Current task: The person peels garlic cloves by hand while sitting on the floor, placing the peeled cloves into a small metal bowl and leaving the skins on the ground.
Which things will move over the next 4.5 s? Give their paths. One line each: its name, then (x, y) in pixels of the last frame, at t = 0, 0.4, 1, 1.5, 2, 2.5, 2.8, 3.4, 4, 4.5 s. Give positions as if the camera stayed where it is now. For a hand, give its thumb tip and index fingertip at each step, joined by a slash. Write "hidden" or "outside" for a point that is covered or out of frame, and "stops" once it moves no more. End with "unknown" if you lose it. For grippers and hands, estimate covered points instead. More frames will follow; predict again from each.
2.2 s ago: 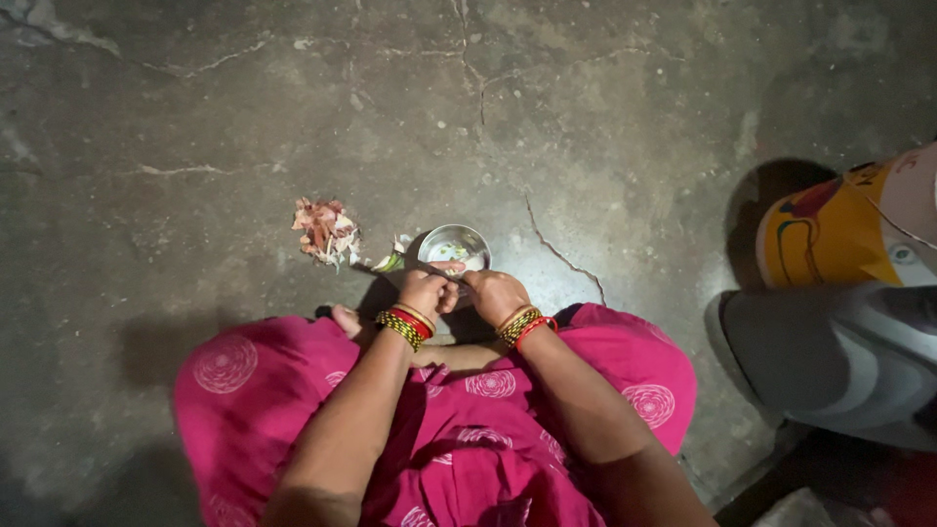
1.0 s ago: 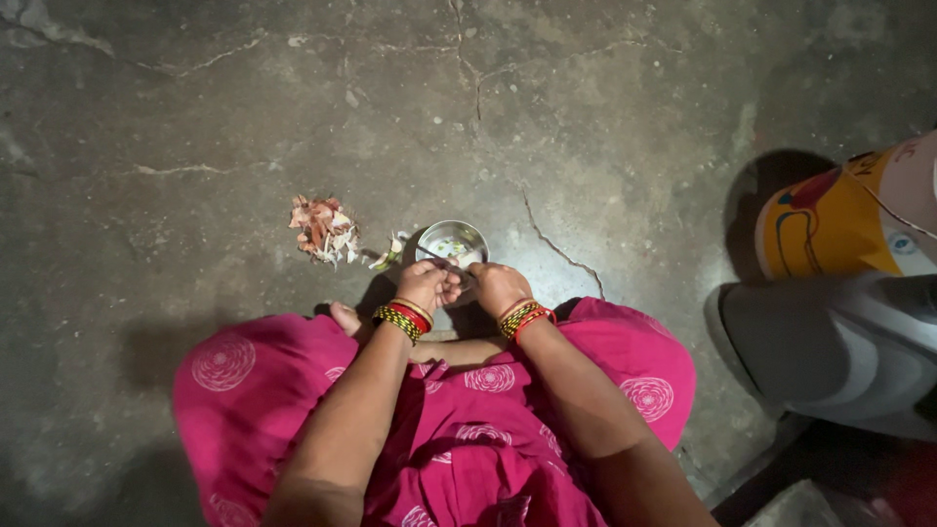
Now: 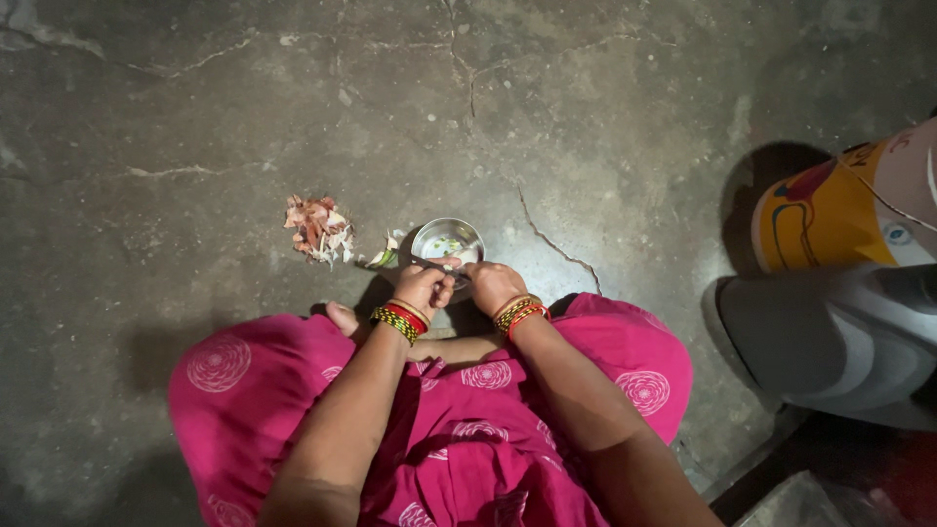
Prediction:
dark-bladed kitchen knife: (454, 272) (454, 268) (453, 271) (457, 272) (458, 274) (458, 263) (454, 250) (440, 260) (439, 262) (467, 253)
left hand: (446, 271)/(455, 264) (444, 268)/(447, 264) (446, 268)/(449, 265) (446, 273)/(455, 267) (447, 274)/(456, 269) (436, 257)/(440, 256) (444, 261)/(445, 260) (442, 248)/(447, 253) (450, 252)/(448, 256) (430, 241)/(443, 253)
right hand: (477, 282)/(470, 276) (466, 280)/(469, 276) (465, 283)/(467, 277) (468, 284)/(469, 280) (469, 285)/(468, 278) (470, 274)/(474, 272) (468, 271)/(481, 254) (468, 279)/(465, 254) (468, 285)/(465, 264) (474, 270)/(473, 250)

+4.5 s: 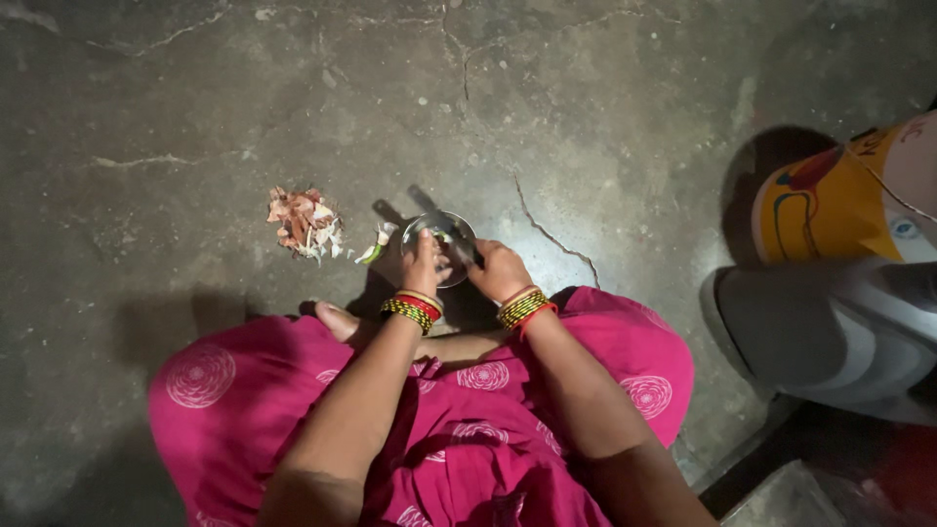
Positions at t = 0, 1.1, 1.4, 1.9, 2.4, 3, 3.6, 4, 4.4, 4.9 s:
dark-bladed kitchen knife: (463, 246) (496, 238) (495, 237) (486, 239) (479, 228) (488, 222) (438, 254) (428, 261) stops
peeled garlic clove: hidden (473, 258) (472, 256) (468, 260) (460, 261) (445, 260) (429, 259) (434, 258) stops
left hand: (424, 233)/(437, 244) (446, 259)/(442, 252) (443, 258)/(440, 238) (466, 261)/(467, 258) (460, 262)/(460, 257) (462, 263)/(461, 260) (426, 261)/(427, 257) (433, 260)/(440, 254) stops
right hand: (470, 263)/(469, 243) (486, 244)/(470, 235) (487, 246)/(470, 236) (480, 251)/(466, 241) (465, 257)/(465, 254) (472, 246)/(468, 247) (457, 266)/(457, 259) (460, 271)/(453, 263) (462, 270)/(457, 260) (457, 276)/(454, 266)

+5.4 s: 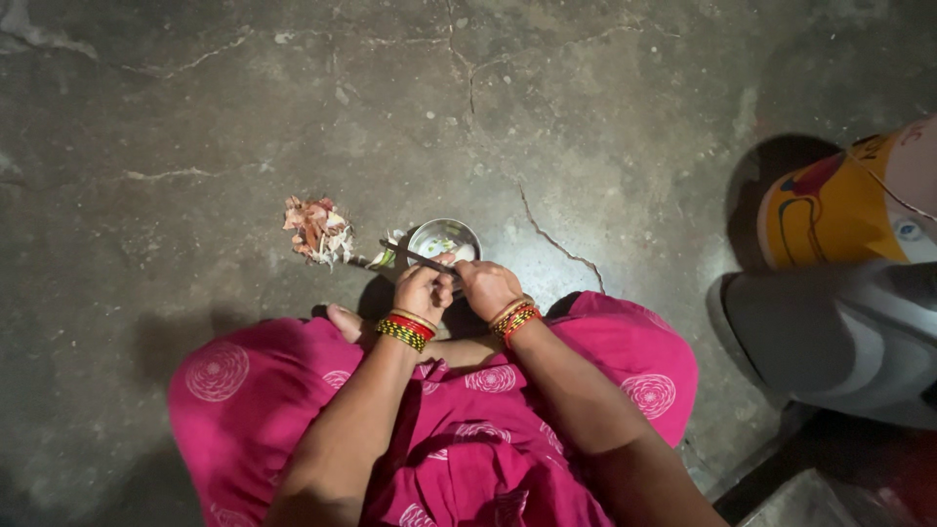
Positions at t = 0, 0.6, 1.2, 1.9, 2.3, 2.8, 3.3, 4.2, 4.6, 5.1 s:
left hand: (436, 267)/(449, 258) (435, 270)/(446, 257) (433, 270)/(444, 262) (436, 266)/(445, 261) (438, 270)/(442, 266) (438, 265)/(443, 261) (442, 264)/(438, 251) (439, 265)/(441, 251) (441, 264)/(437, 247) (438, 264)/(434, 243)

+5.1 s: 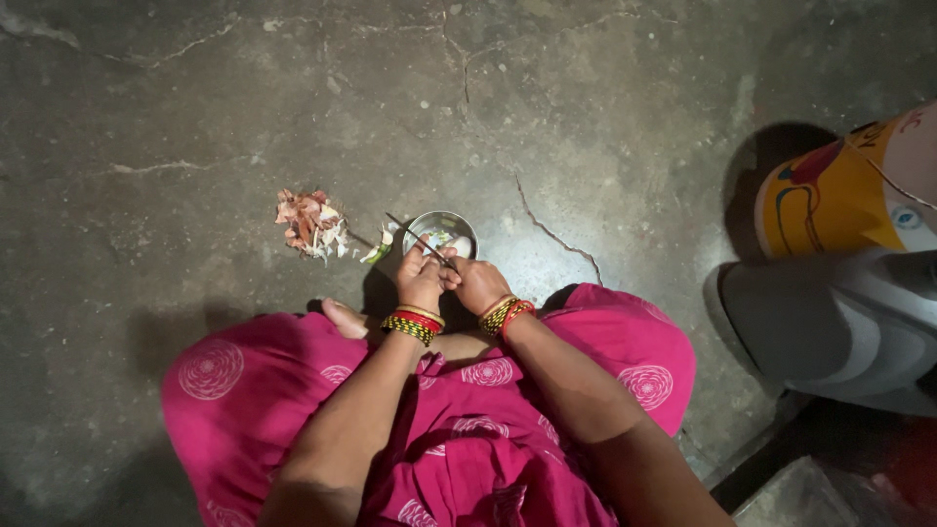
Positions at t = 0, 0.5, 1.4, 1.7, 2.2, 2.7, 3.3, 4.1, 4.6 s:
dark-bladed kitchen knife: (436, 255) (437, 255) (448, 246) (451, 241) (444, 246) (447, 237) stops
left hand: (434, 257)/(430, 236) (435, 259)/(432, 238) (436, 252)/(437, 235) (439, 249)/(441, 244) (438, 251)/(436, 251) (439, 248)/(442, 249) (445, 250)/(437, 248) (444, 258)/(451, 243) (441, 245)/(441, 246)
right hand: (455, 276)/(454, 269) (454, 276)/(453, 271) (457, 275)/(450, 272) (455, 266)/(456, 263) (460, 270)/(464, 252) (462, 265)/(470, 242) (464, 261)/(474, 239) (459, 267)/(455, 269) (458, 269)/(454, 268)

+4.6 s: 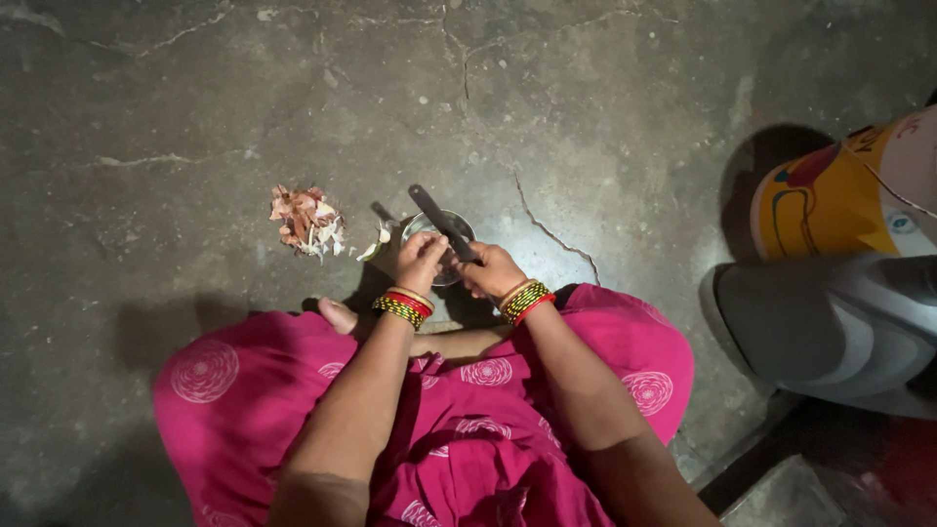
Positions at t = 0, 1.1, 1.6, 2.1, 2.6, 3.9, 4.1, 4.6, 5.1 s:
dark-bladed kitchen knife: (452, 237) (467, 229) (470, 225) (464, 225) (466, 226) (448, 246) (438, 247) (433, 253) (431, 256)
small steel bowl: (438, 246) (438, 249) (454, 243) (453, 244) (456, 246) (460, 233) stops
left hand: (441, 243)/(441, 244) (433, 255)/(419, 233) (381, 226)/(381, 222) (362, 253)/(359, 242) (367, 231)/(358, 230) (409, 251)/(411, 237) (412, 251)/(412, 244) stops
right hand: (459, 267)/(455, 266) (472, 256)/(477, 245) (477, 253)/(477, 242) (468, 255)/(473, 244) (472, 250)/(474, 244) (455, 272)/(450, 274) (446, 274)/(446, 278) (439, 276)/(439, 280) (440, 280)/(445, 284)

